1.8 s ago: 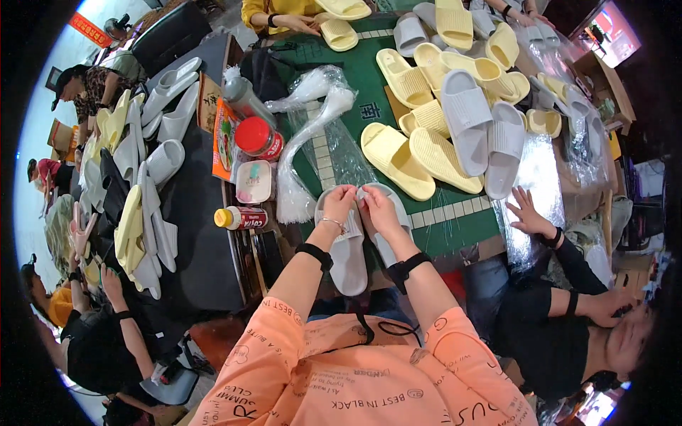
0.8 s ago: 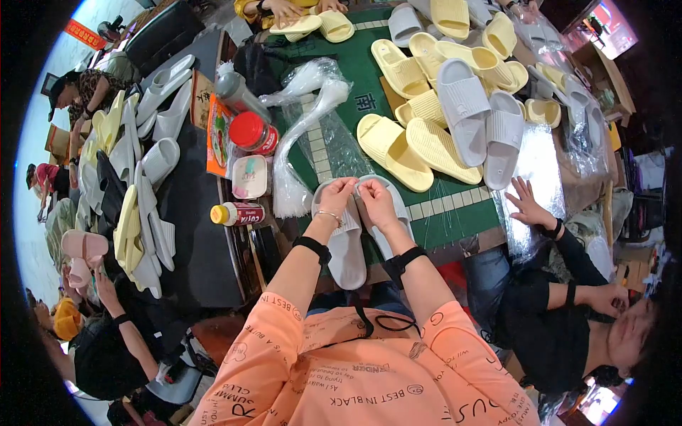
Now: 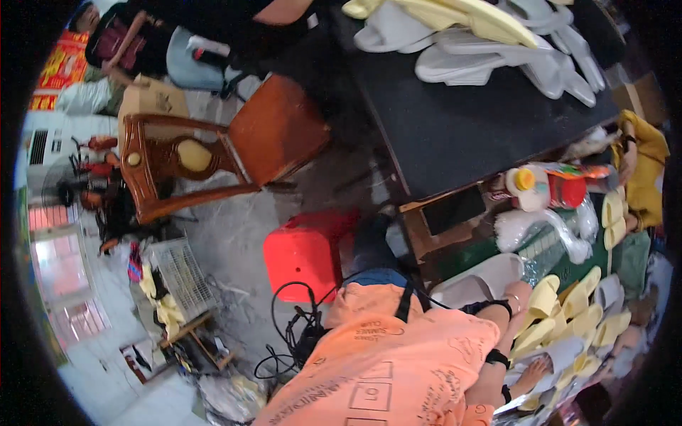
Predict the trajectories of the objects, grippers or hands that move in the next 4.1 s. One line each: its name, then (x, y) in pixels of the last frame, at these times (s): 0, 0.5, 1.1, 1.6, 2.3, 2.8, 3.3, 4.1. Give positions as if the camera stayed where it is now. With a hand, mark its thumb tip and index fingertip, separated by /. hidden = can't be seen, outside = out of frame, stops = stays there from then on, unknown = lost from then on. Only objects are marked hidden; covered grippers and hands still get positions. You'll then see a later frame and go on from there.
pair of light gray slippers: (480, 282) (480, 282) (480, 282) (480, 282) (481, 291) (536, 347) (540, 359) (545, 354)
left hand: (522, 283)/(521, 280) (522, 286)/(523, 282) (318, 291)/(322, 285) (363, 257)/(366, 257) (470, 280)/(469, 283) (488, 247)/(488, 251) (474, 168)/(477, 169) (449, 37)/(451, 24)
right hand: (516, 290)/(514, 283) (529, 306)/(534, 300) (409, 372)/(409, 369) (309, 355)/(309, 352) (460, 280)/(472, 278) (527, 346)/(536, 342) (528, 360)/(539, 361) (493, 330)/(499, 326)

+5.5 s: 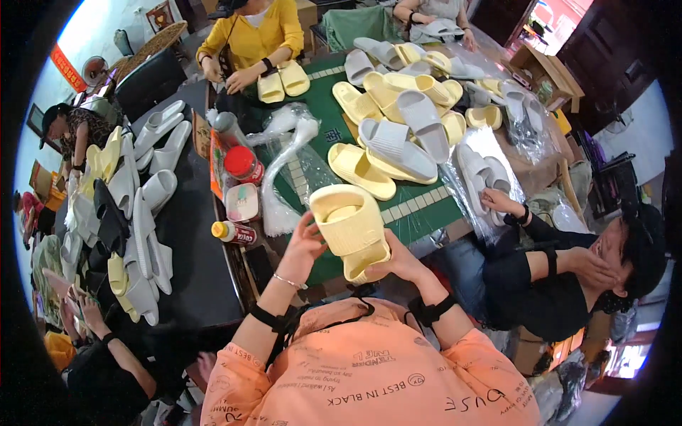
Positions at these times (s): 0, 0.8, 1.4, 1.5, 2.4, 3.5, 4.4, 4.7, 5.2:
yellow ribbed slipper: (361, 251) (424, 267) (361, 249) (341, 253) (331, 241) stops
left hand: (317, 229)/(320, 218) (311, 201)/(317, 203) (324, 260)/(324, 247) (305, 254)/(305, 244) (382, 246)/(383, 243) (414, 252)/(411, 255) (353, 263)/(351, 265) (347, 262)/(345, 264) (334, 283)/(333, 286)
right hand: (370, 270)/(372, 234) (434, 265)/(428, 263) (379, 256)/(370, 268) (385, 260)/(387, 274) (402, 239)/(405, 239) (384, 207)/(381, 204) (489, 237)/(488, 231) (487, 235)/(485, 226) (443, 273)/(441, 266)

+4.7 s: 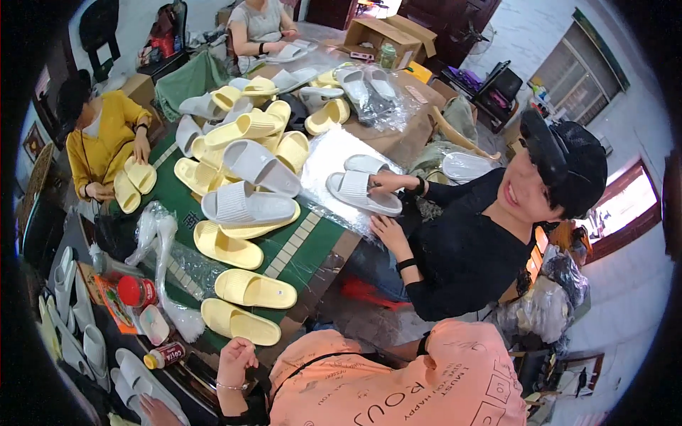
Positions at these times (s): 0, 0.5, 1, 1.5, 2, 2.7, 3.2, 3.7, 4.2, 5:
left hand: (251, 347)/(250, 349) (258, 364)/(258, 366) (249, 381)/(251, 383) (230, 355)/(234, 354) (209, 312)/(209, 312) (213, 308)/(210, 310) (198, 288)/(201, 288) (217, 284)/(214, 283) (218, 290)/(219, 291) (217, 291)/(219, 290)
right hand: (380, 231)/(374, 224) (354, 294)/(348, 288) (246, 383)/(242, 381) (267, 351)/(269, 349) (252, 328)/(250, 332) (259, 320)/(258, 323) (292, 291)/(297, 291) (268, 278)/(267, 281) (243, 295)/(244, 296) (245, 295)/(244, 296)

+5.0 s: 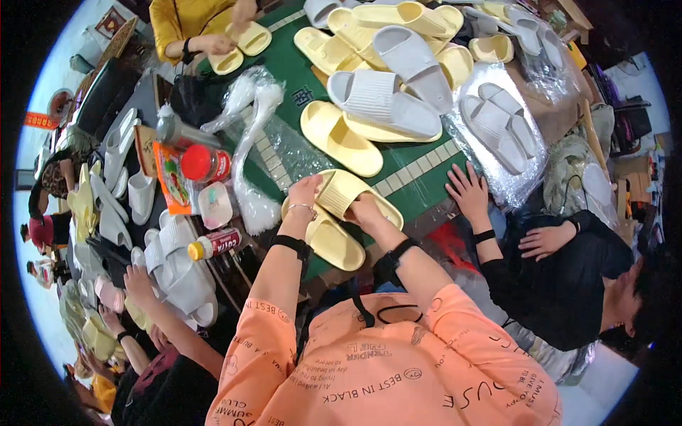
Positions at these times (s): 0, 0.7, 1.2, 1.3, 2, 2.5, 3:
yellow ribbed slipper: (357, 198) (356, 205) (365, 212) (364, 213) (365, 215) (375, 210) (368, 216)
yellow ribbed slipper: (330, 237) (329, 241) (335, 249) (335, 250) (337, 251) (344, 251) (335, 249)
left hand: (314, 182)/(317, 181) (298, 194)/(305, 186) (305, 197)/(313, 192) (306, 198)/(314, 194) (311, 203)/(318, 198) (312, 205)/(316, 198) (300, 201)/(304, 200)
right hand: (347, 199)/(343, 199) (323, 193)/(321, 192) (325, 201)/(326, 200) (324, 202)/(325, 200) (321, 207)/(322, 206) (322, 207)/(323, 204) (311, 211)/(312, 207)

